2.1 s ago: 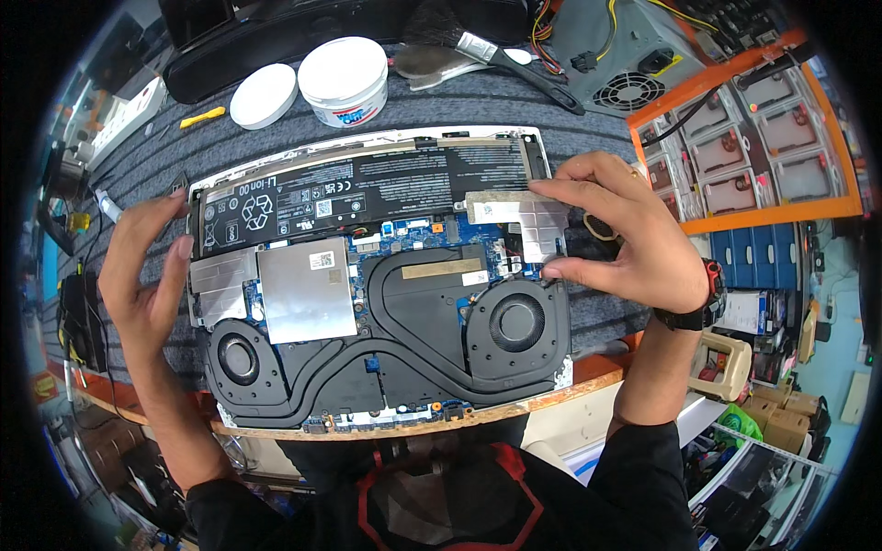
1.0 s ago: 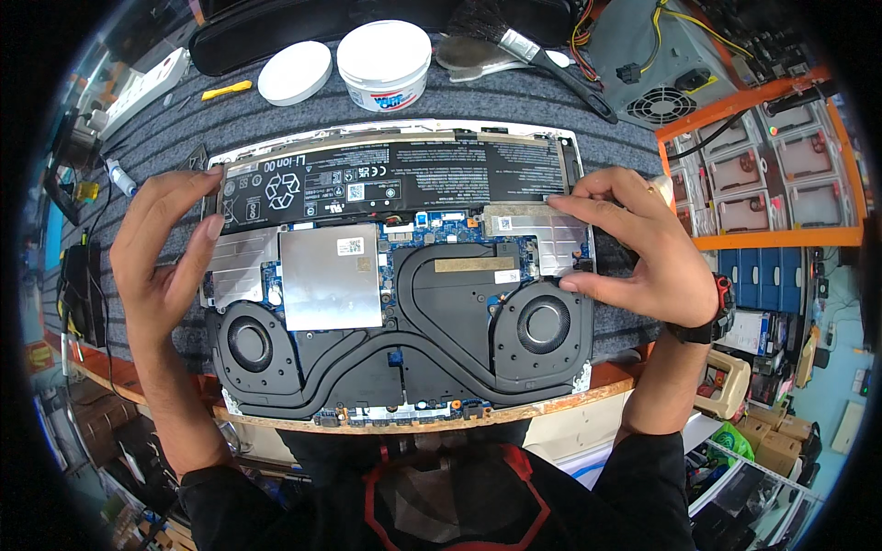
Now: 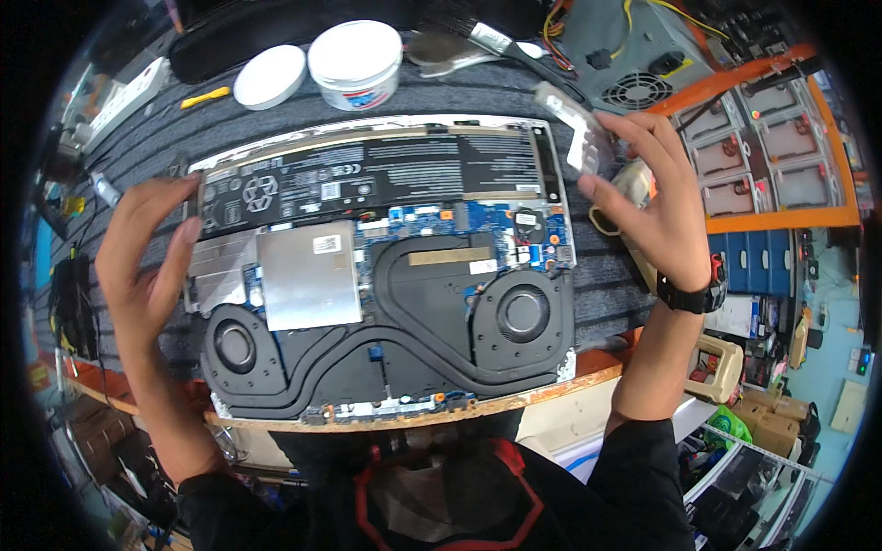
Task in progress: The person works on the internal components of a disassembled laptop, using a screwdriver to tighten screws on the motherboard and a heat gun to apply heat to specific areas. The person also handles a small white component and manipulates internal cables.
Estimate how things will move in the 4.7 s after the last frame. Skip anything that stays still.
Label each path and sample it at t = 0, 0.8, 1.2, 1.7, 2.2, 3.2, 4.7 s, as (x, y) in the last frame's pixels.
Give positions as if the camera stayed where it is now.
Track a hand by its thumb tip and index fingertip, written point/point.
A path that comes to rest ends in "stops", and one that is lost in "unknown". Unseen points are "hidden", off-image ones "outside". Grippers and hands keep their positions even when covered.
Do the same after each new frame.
silver metal shield plate: (576, 131) (587, 124) (566, 114) stops
left hand: (188, 225)/(187, 184) (205, 199)/(205, 155) (184, 206)/(188, 170) (172, 208)/(178, 175) (174, 208)/(181, 173) (179, 212)/(186, 175) (182, 219)/(182, 195)
right hand: (591, 184)/(606, 122) (596, 144)/(598, 108) (568, 247)/(565, 226) (545, 263)/(549, 247) (549, 266)/(555, 256) (542, 262)/(554, 255) (542, 262)/(547, 251)

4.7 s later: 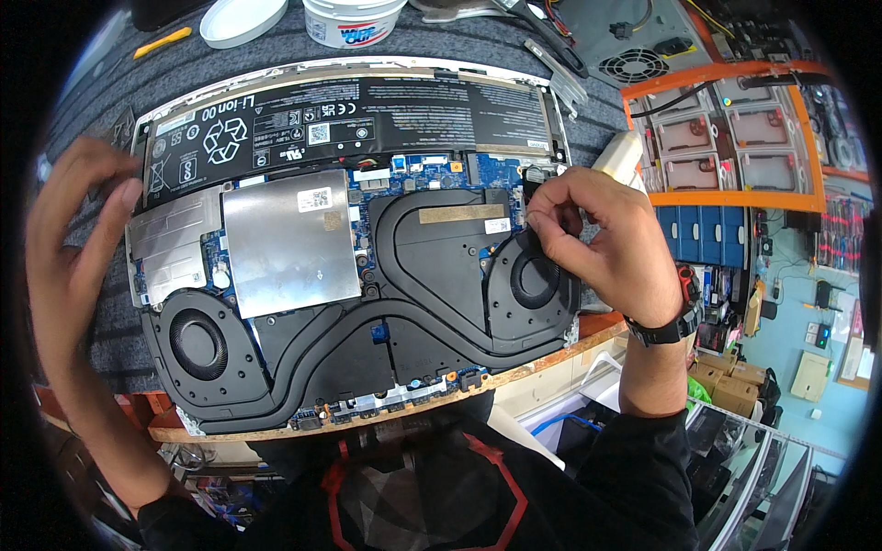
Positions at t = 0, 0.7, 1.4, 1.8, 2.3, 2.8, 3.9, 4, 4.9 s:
left hand: (120, 197)/(120, 168) (110, 277)/(109, 254) (111, 287)/(114, 256) (111, 289)/(115, 254) (120, 276)/(120, 270) (118, 246)/(115, 244) (139, 273)/(148, 268) (139, 272)/(149, 268) (134, 287)/(138, 289)
right hand: (540, 225)/(546, 212) (545, 227)/(547, 215) (543, 228)/(548, 219) (535, 220)/(544, 214) (566, 226)/(560, 205) (532, 243)/(533, 217) (577, 171)/(561, 150) (576, 171)/(560, 150) (577, 169)/(557, 159)

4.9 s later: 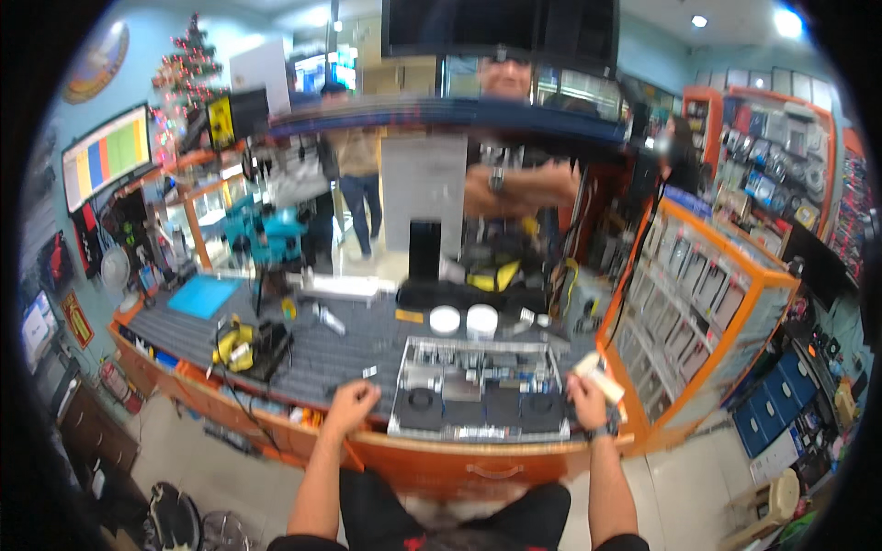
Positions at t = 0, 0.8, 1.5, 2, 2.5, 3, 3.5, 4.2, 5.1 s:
left hand: (379, 391)/(374, 397) (436, 348)/(434, 343) (436, 377)/(441, 368) (445, 387)/(452, 379) (444, 389)/(449, 385) (440, 386)/(447, 381) (431, 379)/(441, 377) (430, 372)/(439, 371) (431, 370)/(440, 370)
right hand: (573, 381)/(567, 382) (455, 392)/(456, 386) (452, 393)/(452, 387) (455, 390)/(456, 381) (455, 401)/(452, 392) stops

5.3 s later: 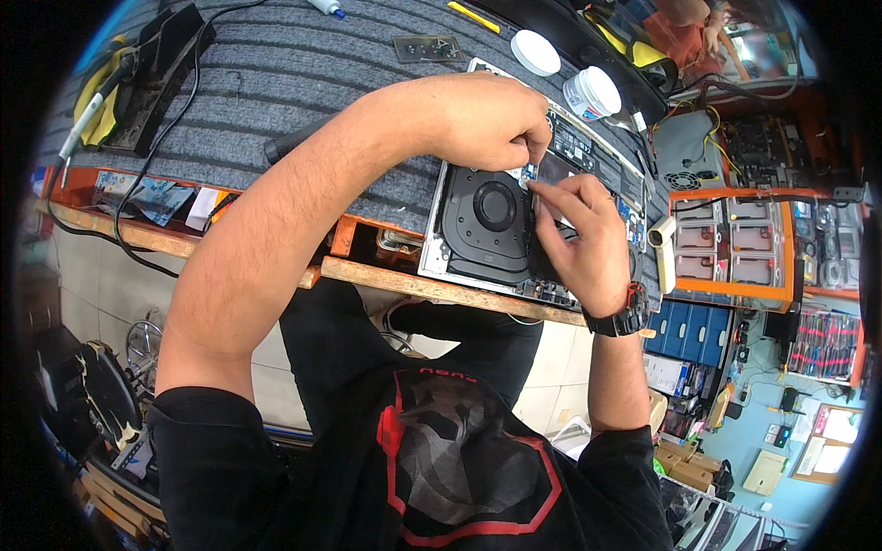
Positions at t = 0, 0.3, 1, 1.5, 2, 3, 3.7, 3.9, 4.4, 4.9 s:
right hand: (544, 210)/(540, 191) (541, 203)/(537, 184) (532, 189)/(535, 178) (542, 189)/(546, 181) (532, 190)/(537, 184) (542, 203)/(541, 192) (544, 214)/(536, 189) (541, 214)/(534, 190) (541, 208)/(541, 194) (542, 203)/(538, 186)

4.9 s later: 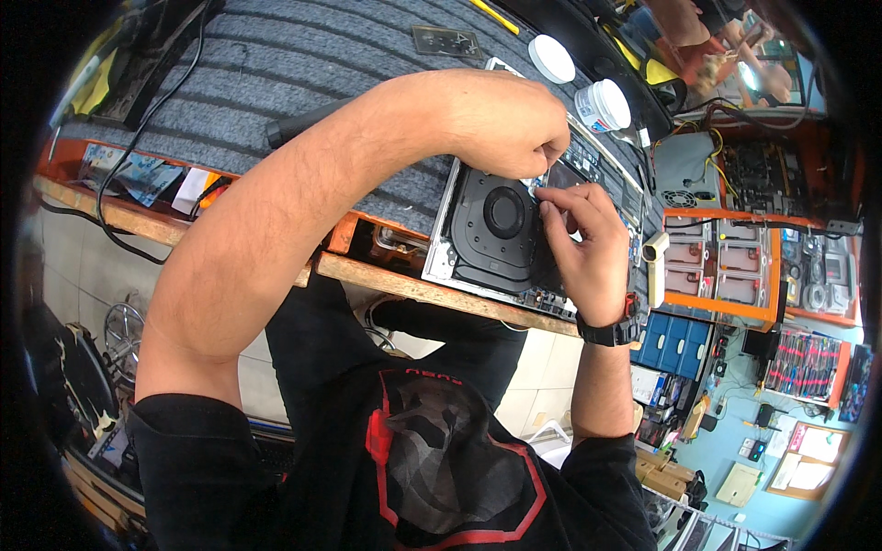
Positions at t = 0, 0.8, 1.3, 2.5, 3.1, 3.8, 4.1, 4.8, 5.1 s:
left hand: (527, 154)/(524, 158) (526, 156)/(526, 158) (526, 157)/(522, 158) (519, 103)/(532, 91) (516, 100)/(534, 85) (513, 107)/(523, 94) (523, 158)/(540, 156) (499, 105)/(508, 92) (461, 62)/(462, 51)
right hand: (548, 211)/(545, 194) (543, 200)/(550, 195) (540, 198)/(549, 190) (548, 197)/(550, 189) (549, 195)/(550, 185) (546, 196)/(549, 186) (624, 187)/(624, 176) (625, 249)/(628, 242) (621, 249)/(623, 241)

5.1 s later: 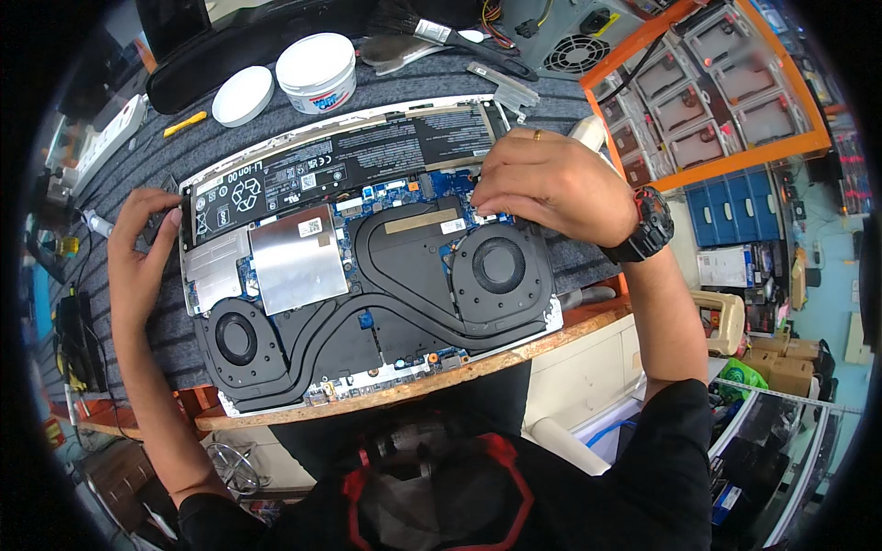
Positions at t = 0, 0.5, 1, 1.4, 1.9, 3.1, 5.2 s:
silver metal shield plate: (504, 85) (504, 85) (504, 85) (504, 85) (504, 85) (504, 85) (489, 174)
left hand: (173, 216)/(172, 202) (165, 227)/(173, 210) (228, 325)/(263, 292) (122, 236)/(123, 203) (166, 214)/(150, 180) (221, 150)/(223, 120) (420, 247)/(403, 183)
right hand: (493, 211)/(489, 198) (510, 208)/(498, 192) (581, 253)/(571, 232) (620, 269)/(619, 239) (627, 270)/(628, 235) (578, 249)/(576, 230) (555, 281)/(571, 252)

